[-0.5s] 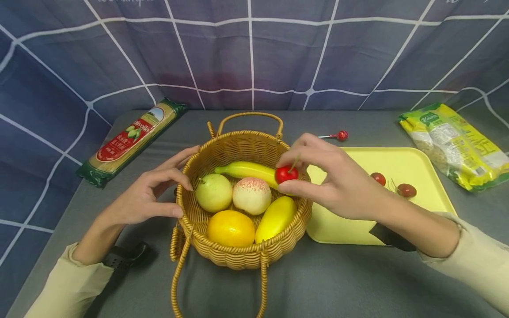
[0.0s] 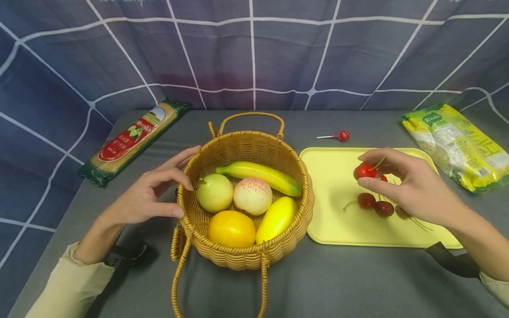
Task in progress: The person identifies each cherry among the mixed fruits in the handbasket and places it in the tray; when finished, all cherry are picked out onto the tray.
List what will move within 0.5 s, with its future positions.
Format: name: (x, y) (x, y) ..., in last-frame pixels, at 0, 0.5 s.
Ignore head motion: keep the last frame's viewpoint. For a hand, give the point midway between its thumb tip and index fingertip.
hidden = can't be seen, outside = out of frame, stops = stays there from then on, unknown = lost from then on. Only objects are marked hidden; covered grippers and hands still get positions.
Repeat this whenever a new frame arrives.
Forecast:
bright red cherry: (365, 172) (378, 189)
right hand: (359, 176) (373, 193)

